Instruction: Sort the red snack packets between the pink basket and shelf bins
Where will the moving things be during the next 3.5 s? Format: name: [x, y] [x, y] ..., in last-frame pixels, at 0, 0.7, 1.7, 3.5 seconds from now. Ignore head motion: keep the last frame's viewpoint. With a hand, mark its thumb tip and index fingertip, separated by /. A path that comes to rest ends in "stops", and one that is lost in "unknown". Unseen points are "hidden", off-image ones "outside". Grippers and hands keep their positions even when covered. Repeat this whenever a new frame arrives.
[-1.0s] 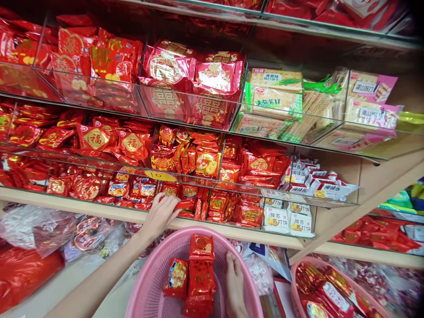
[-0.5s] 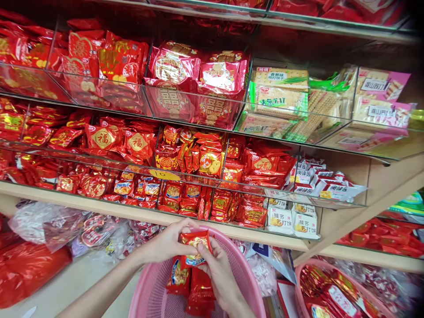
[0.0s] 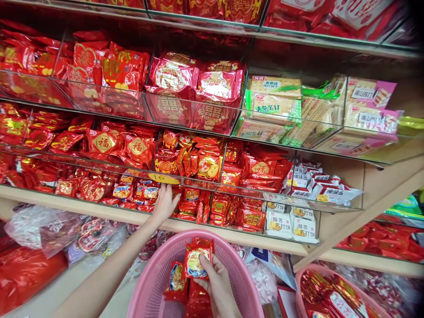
red snack packet with blue and gold label: [197, 260] [201, 265] [200, 265] [192, 246]
left hand: [179, 192]/[175, 186] [185, 186]/[176, 185] [182, 190]/[167, 181] [189, 256]/[191, 248]
right hand: [202, 254]/[198, 254] [205, 259]/[201, 258] [204, 258]/[201, 258] [191, 254]/[197, 239]

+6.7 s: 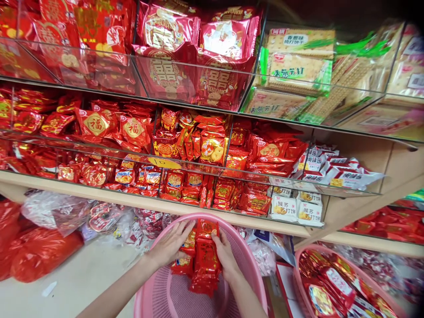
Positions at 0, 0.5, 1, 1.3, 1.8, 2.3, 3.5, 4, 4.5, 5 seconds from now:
red snack packet with blue and gold label: hidden hidden hidden hidden hidden [199, 230] [204, 238] [204, 239] [203, 241] [208, 240]
left hand: [182, 255]/[196, 222] [183, 204]/[186, 191] [173, 179]/[180, 171] [173, 178]/[178, 176] [173, 186]/[176, 188] [203, 226]/[202, 223] [195, 169]/[190, 169] [193, 165]/[192, 163] unknown

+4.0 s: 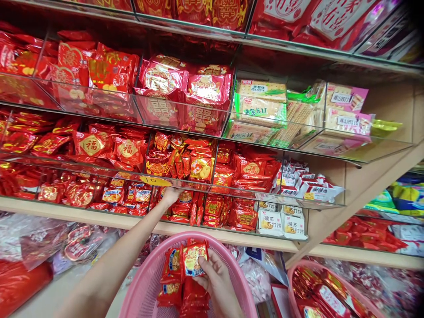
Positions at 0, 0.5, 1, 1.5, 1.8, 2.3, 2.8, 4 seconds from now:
red snack packet with blue and gold label: hidden hidden [183, 200] [184, 249] [191, 260] [196, 264] [192, 264] [164, 281]
right hand: [201, 255]/[198, 251] [197, 258]/[196, 254] [205, 259]/[204, 254] [203, 258]/[204, 254] [209, 257]/[208, 252] [202, 259]/[202, 249] unknown

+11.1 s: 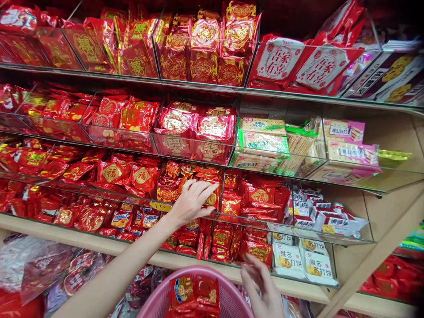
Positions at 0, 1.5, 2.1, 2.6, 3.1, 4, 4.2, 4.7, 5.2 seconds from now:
bunch of red and gold snack packets: [209, 193] [212, 196] [228, 207] [216, 205] [210, 197] [212, 199] [214, 204] stops
left hand: [212, 204]/[218, 186] [213, 207]/[214, 178] [210, 207]/[213, 187] [193, 171]/[196, 166] [197, 171]/[201, 170] [195, 209]/[203, 204] [193, 187]/[196, 183] [197, 175]/[197, 179] [196, 174]/[197, 180]
right hand: [244, 269]/[246, 256] [218, 200]/[226, 189] [234, 210]/[241, 208] [223, 205]/[229, 206] [218, 196]/[218, 194] [219, 194]/[214, 193] [220, 199]/[217, 197] stops

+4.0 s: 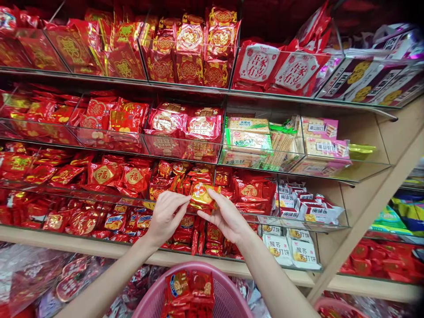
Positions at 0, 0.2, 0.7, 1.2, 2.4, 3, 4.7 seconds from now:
bunch of red and gold snack packets: [202, 196] [204, 201] [201, 204] [202, 202] [205, 201] [207, 199] outside
left hand: [186, 206]/[194, 201] [184, 186]/[187, 181] [188, 174]/[189, 178] [187, 173]/[189, 178] [193, 174]/[196, 178] [192, 204]/[197, 206] [227, 316]/[221, 286]
right hand: [208, 190]/[204, 190] [210, 195]/[207, 193] [207, 198]/[205, 196] [207, 196]/[204, 194] [211, 195]/[206, 193] [218, 188]/[204, 191] outside/[221, 292]

